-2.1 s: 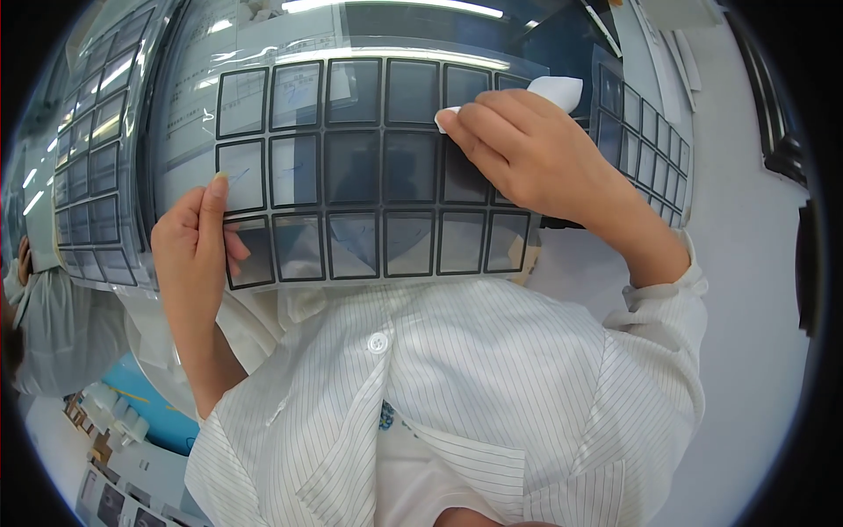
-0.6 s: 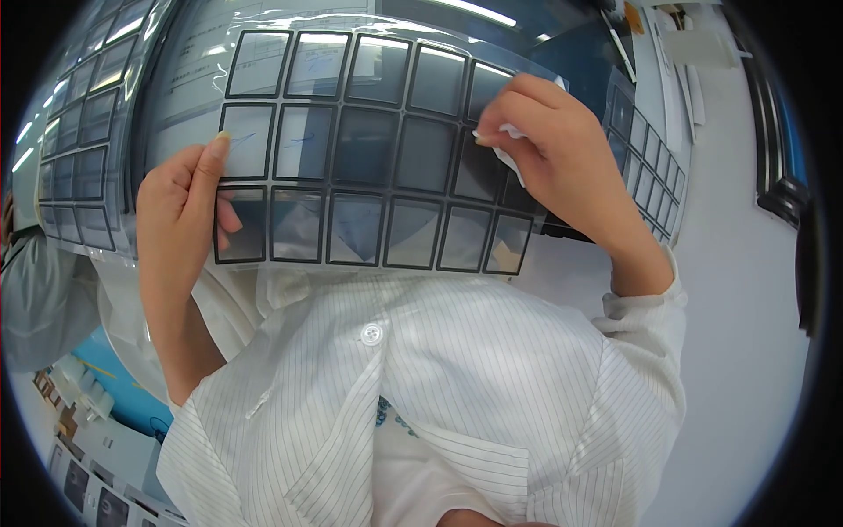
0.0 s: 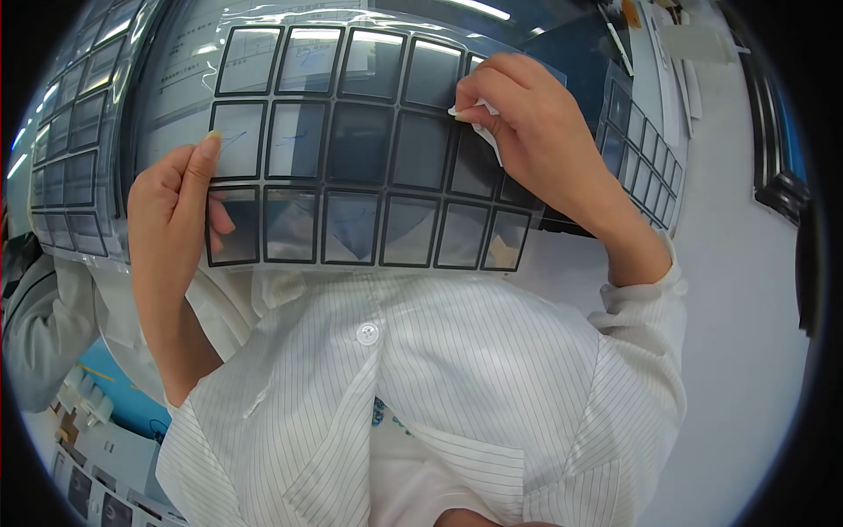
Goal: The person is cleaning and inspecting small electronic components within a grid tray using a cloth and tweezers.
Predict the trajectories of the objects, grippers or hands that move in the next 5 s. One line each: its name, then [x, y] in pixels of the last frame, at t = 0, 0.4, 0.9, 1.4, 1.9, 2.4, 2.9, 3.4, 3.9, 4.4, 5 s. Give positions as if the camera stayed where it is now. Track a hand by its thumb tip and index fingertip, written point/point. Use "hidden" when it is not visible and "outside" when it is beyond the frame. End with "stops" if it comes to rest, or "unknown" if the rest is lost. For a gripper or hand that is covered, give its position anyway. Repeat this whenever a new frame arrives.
clear plastic sheet with grid of black frames: [393, 148] [394, 147] [394, 148] [384, 148] [385, 149] [389, 142] [389, 140] [395, 139] [394, 136] [412, 147] [397, 139]
white cleaning cloth: [483, 125] [523, 161] [554, 174] [534, 150] [569, 154] [520, 136] [458, 112] [421, 93] [380, 99] [394, 102] [376, 106]
left hand: [211, 136]/[226, 178] [212, 137]/[228, 170] [212, 137]/[226, 176] [206, 134]/[217, 175] [207, 136]/[217, 178] [209, 133]/[224, 170] [210, 131]/[222, 172] [215, 130]/[227, 176] [217, 124]/[219, 183] [235, 132]/[237, 182] [216, 127]/[223, 178]
right hand: [477, 113]/[474, 106] [506, 136]/[508, 126] [540, 157]/[542, 147] [521, 126]/[527, 124] [549, 133]/[557, 128] [500, 103]/[503, 85] [437, 92]/[435, 81] [392, 79]/[382, 70] [356, 79]/[346, 76] [373, 86]/[368, 82] [355, 83]/[351, 79]

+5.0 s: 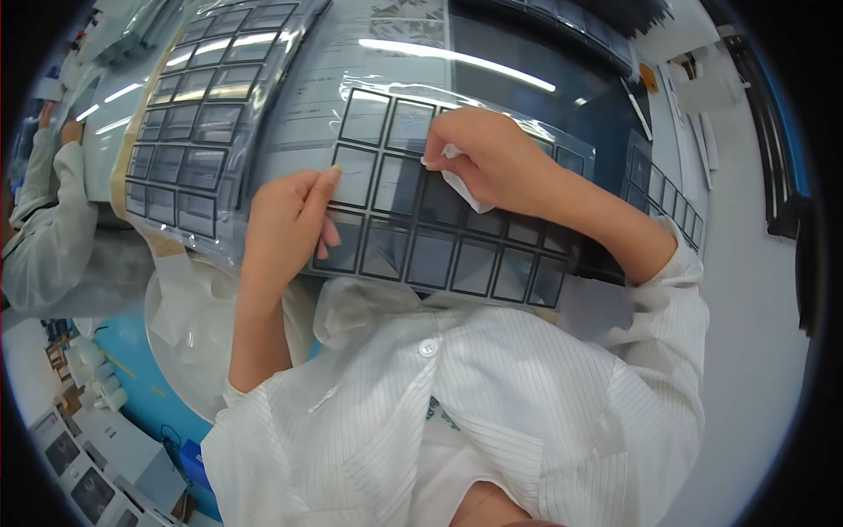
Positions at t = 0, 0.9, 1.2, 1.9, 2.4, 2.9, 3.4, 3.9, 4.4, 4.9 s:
white cleaning cloth: [458, 178] [514, 158] [460, 167] [453, 167] [624, 206] [575, 192] [585, 202] [539, 180] [504, 158] [474, 149]
right hand: [444, 158]/[443, 155] [492, 138]/[496, 129] [442, 157]/[443, 148] [452, 158]/[439, 153] [621, 189]/[621, 178] [569, 191]/[572, 181] [572, 194]/[573, 188] [531, 180]/[533, 173] [497, 161]/[500, 154] [455, 140]/[460, 133]

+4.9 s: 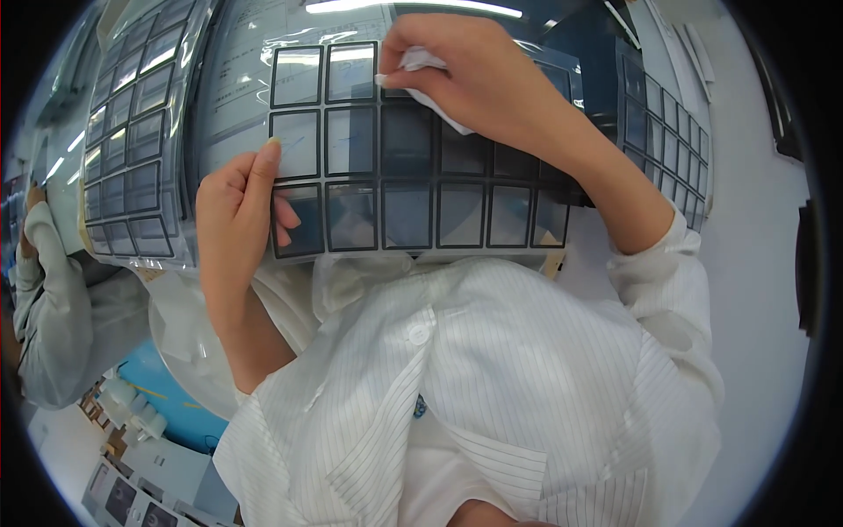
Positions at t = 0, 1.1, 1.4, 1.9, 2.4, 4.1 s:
white cleaning cloth: [424, 82] [395, 168] [492, 175] [393, 154] [520, 167] [513, 168]
left hand: [274, 141]/[285, 188] [279, 135]/[286, 183] [277, 134]/[286, 178] [284, 128]/[287, 179] [278, 131]/[285, 180] [270, 135]/[281, 174]
right hand: [398, 77]/[402, 67] [397, 166]/[392, 169] [468, 165]/[462, 157] [393, 155]/[387, 154] [503, 140]/[502, 132] [520, 171]/[514, 168]

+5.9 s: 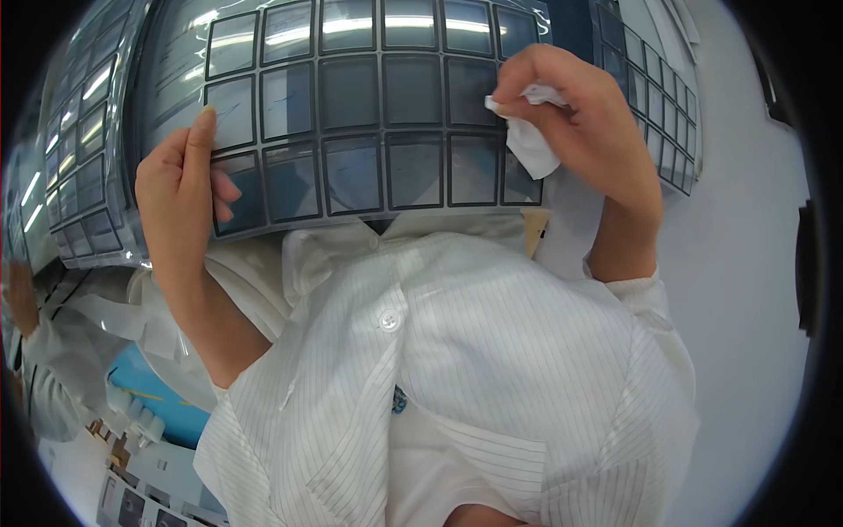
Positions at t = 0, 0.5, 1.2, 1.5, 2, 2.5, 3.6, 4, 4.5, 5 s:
white cleaning cloth: [528, 132] [490, 147] [482, 142] [484, 133] [512, 129] [573, 141] [508, 132] [496, 151] [539, 137] [560, 148]
right hand: [513, 105]/[509, 97] [476, 120]/[468, 117] [472, 124]/[464, 122] [478, 124]/[470, 120] [490, 107]/[491, 95] [557, 121]/[562, 107] [491, 116]/[491, 103] [492, 126]/[483, 120] [531, 121]/[533, 109] [524, 142]/[539, 126]

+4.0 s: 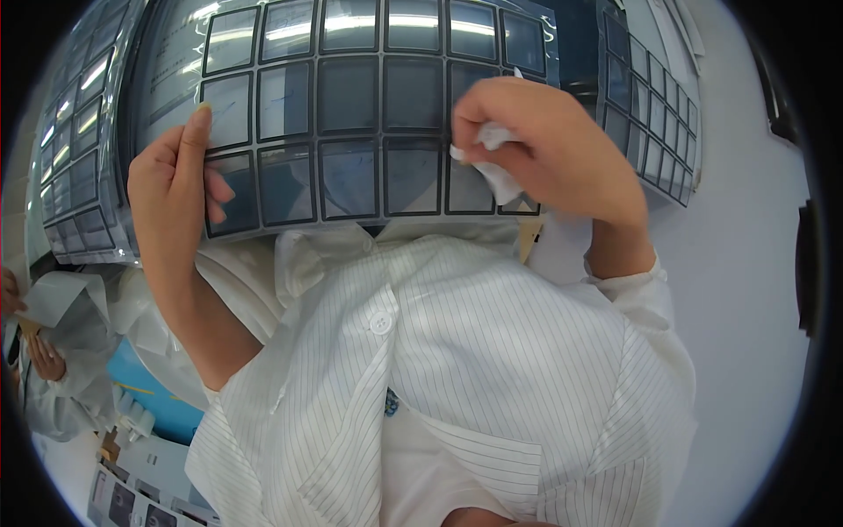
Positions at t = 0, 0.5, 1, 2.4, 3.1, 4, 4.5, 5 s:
clear plastic sheet with grid of black frames: [381, 92] [369, 94] [370, 94] [380, 93] [387, 90] [331, 90] [321, 94] [383, 89]
white cleaning cloth: [494, 162] [538, 148] [559, 161] [481, 146] [403, 135] [296, 152] [405, 322] [391, 260]
left hand: [206, 105]/[220, 155] [199, 109]/[215, 153] [199, 108]/[214, 154] [201, 107]/[217, 150] [213, 107]/[231, 138] [202, 171]/[246, 205] [179, 185]/[242, 215] [191, 194]/[242, 218]
right hand: [491, 136]/[482, 130] [530, 131]/[534, 120] [522, 153]/[539, 137] [479, 131]/[462, 116] [402, 112]/[372, 112] [276, 133]/[261, 123] [426, 339]/[411, 346] [393, 271]/[377, 271]

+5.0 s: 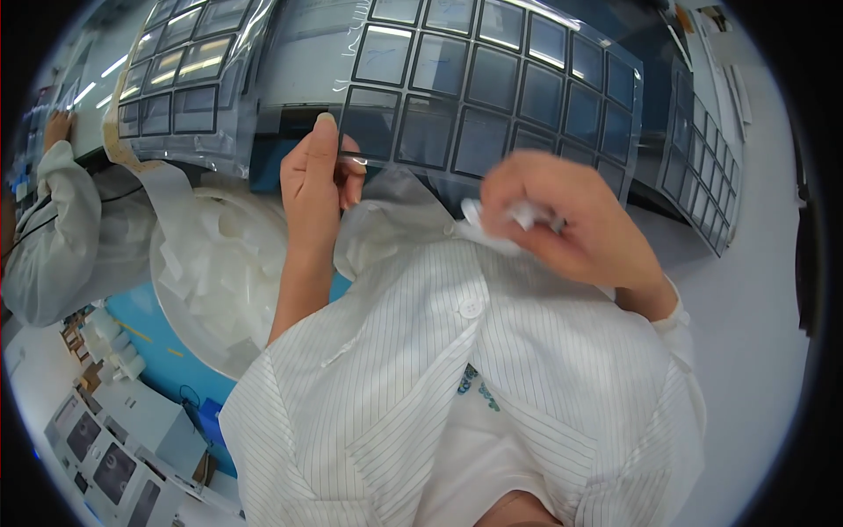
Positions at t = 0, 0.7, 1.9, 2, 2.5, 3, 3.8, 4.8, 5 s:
white cleaning cloth: [507, 224] [378, 169] [480, 277] [484, 218] [495, 265] [507, 261] [526, 256] stops
left hand: [315, 118]/[353, 160] [324, 125]/[369, 143] [413, 154]/[434, 204] [424, 154]/[445, 205] [418, 138]/[447, 186] [427, 138]/[459, 192] [430, 140]/[462, 193] [457, 150]/[478, 197] [445, 143]/[477, 189]
right hand: [503, 237]/[496, 228] [389, 150]/[365, 142] [492, 269]/[477, 259] [499, 233]/[487, 217] [488, 267]/[487, 259] [487, 174]/[481, 154] [495, 260]/[501, 251] [491, 192]/[489, 174] [491, 241]/[502, 229]

